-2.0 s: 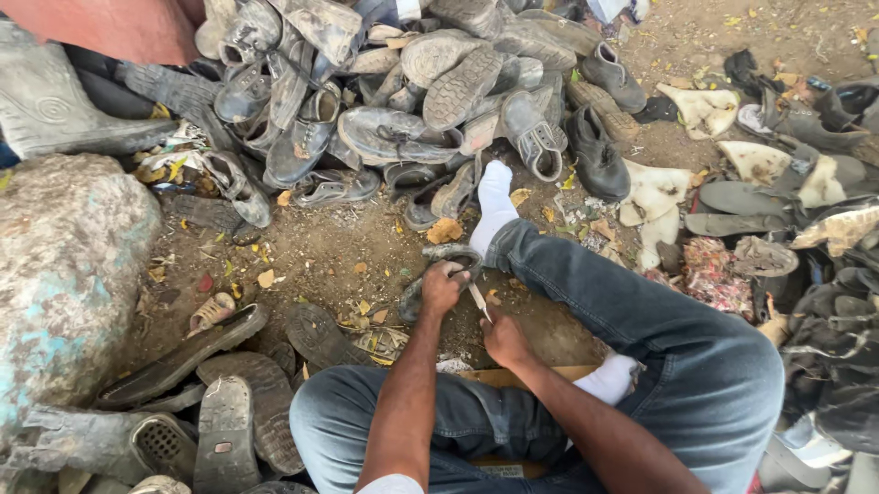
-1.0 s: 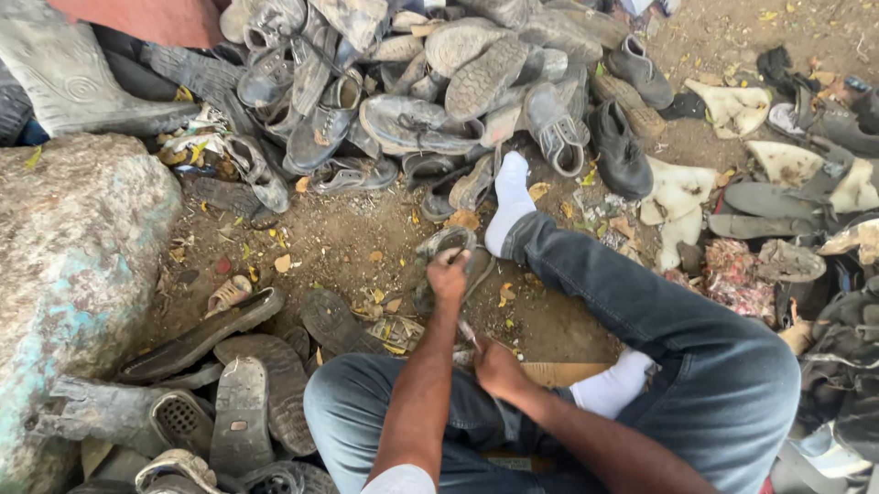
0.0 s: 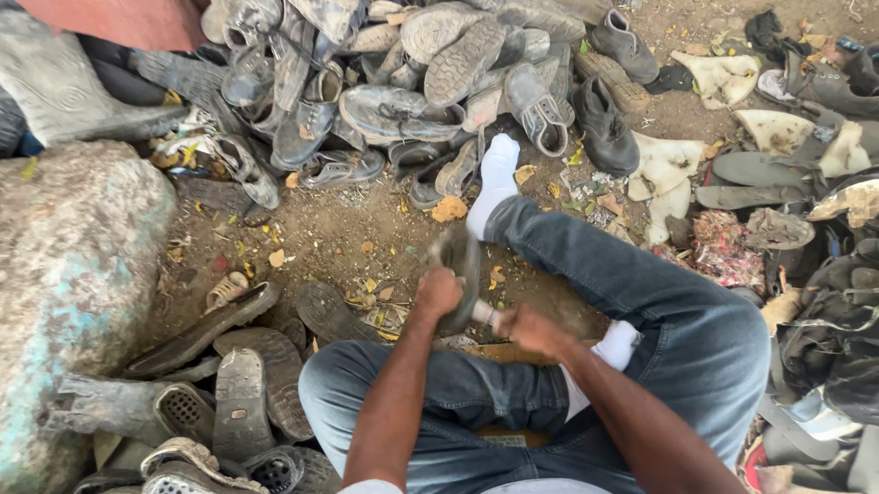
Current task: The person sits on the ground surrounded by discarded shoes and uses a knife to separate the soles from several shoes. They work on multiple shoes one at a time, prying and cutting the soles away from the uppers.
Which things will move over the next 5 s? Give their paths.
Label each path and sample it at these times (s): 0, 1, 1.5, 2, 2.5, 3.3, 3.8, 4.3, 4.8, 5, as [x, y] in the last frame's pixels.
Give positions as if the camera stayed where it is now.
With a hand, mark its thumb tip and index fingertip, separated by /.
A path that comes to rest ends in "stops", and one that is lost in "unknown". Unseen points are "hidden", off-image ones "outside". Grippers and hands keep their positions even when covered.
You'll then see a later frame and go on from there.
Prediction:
knife: [486, 314] [496, 293] [506, 297] [516, 315] [516, 330] [518, 329] [531, 294] [507, 309] [533, 345] [545, 298]
worn gray shoe with pale edge: [455, 268] [454, 248] [469, 257] [488, 254] [486, 254] [486, 249] [436, 275] [451, 281] [425, 319] [447, 250]
left hand: [468, 290]/[451, 273] [469, 225]/[458, 241] [497, 264]/[479, 255] [505, 258]/[490, 249] [500, 251]/[501, 248] [491, 243]/[496, 238] [477, 276]/[465, 273] [473, 293]/[466, 289] [461, 324]/[444, 318] [478, 268]/[455, 267]
right hand: [491, 335]/[491, 330] [497, 302]/[496, 292] [504, 303]/[503, 288] [519, 328]/[522, 329] [517, 348]/[521, 344] [510, 348]/[521, 342] [526, 315]/[531, 292] [516, 319]/[516, 314] [552, 357]/[539, 340] [555, 315]/[556, 306]

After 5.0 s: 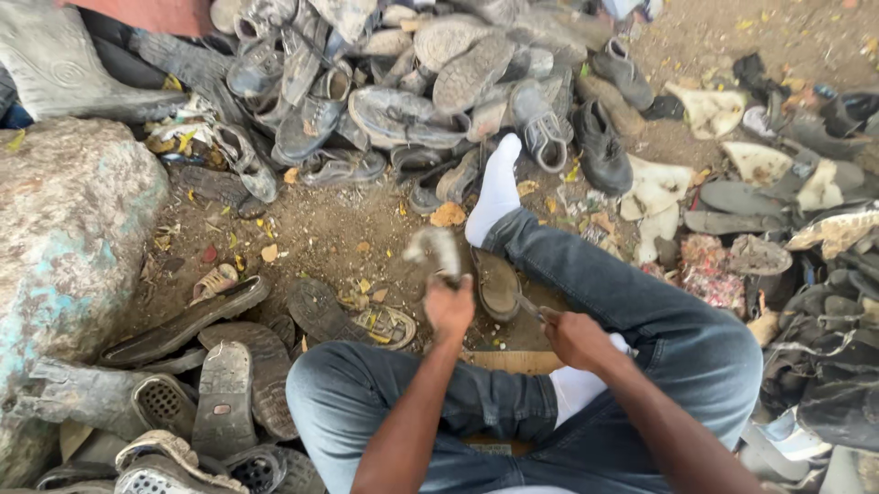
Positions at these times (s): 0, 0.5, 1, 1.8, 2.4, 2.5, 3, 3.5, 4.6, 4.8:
knife: [533, 310] [527, 318] [504, 314] [507, 315] [509, 273] [503, 275] [496, 283] [492, 280] [462, 256] [472, 278]
worn gray shoe with pale edge: [439, 257] [485, 249] [471, 264] [464, 258] hidden hidden hidden hidden hidden hidden
flat brown shoe sole: [496, 284] [496, 284] [496, 284] [490, 287] [164, 376] hidden hidden hidden hidden hidden
small gray-brown shoe: [460, 176] [460, 176] [460, 176] [460, 176] [460, 176] [460, 176] [456, 174] [435, 252] [461, 250] [459, 249]
left hand: [470, 277]/[446, 274] [483, 278]/[475, 257] [457, 281]/[454, 275] [489, 241]/[470, 241] [275, 364]/[263, 352] [217, 384]/[197, 370] [465, 187]/[441, 173] [425, 264]/[403, 262] [455, 267]/[446, 262] [455, 268]/[446, 265]
right hand: [543, 327]/[543, 319] [534, 329]/[534, 328] [517, 330]/[514, 315] [504, 320]/[503, 308] [520, 305]/[524, 283] [514, 305]/[517, 283] [504, 308]/[507, 292] [503, 307]/[505, 285] [479, 296]/[477, 266] [487, 312]/[487, 283]

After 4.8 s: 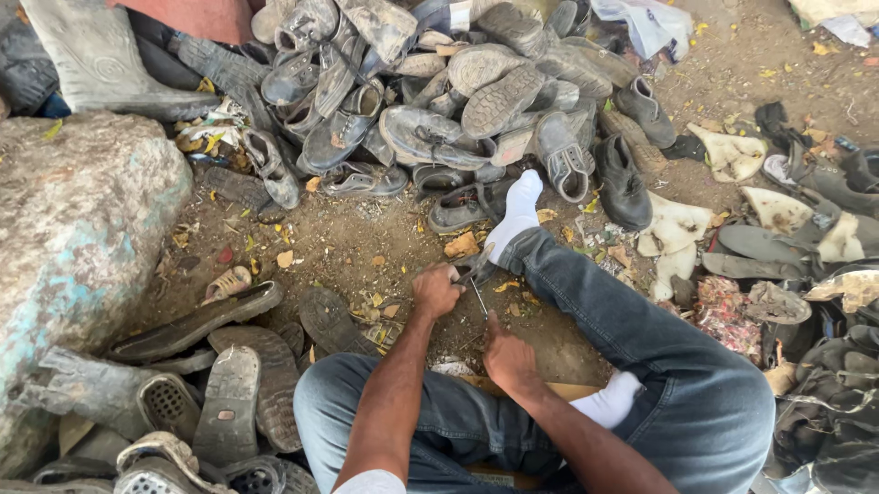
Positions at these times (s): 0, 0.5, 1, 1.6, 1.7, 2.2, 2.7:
right hand: [493, 336]/[495, 306] [496, 331]/[500, 313] [497, 302]/[511, 312] [484, 300]/[483, 304] [488, 302]/[488, 314] [484, 309]/[479, 310] [466, 316]/[468, 324]

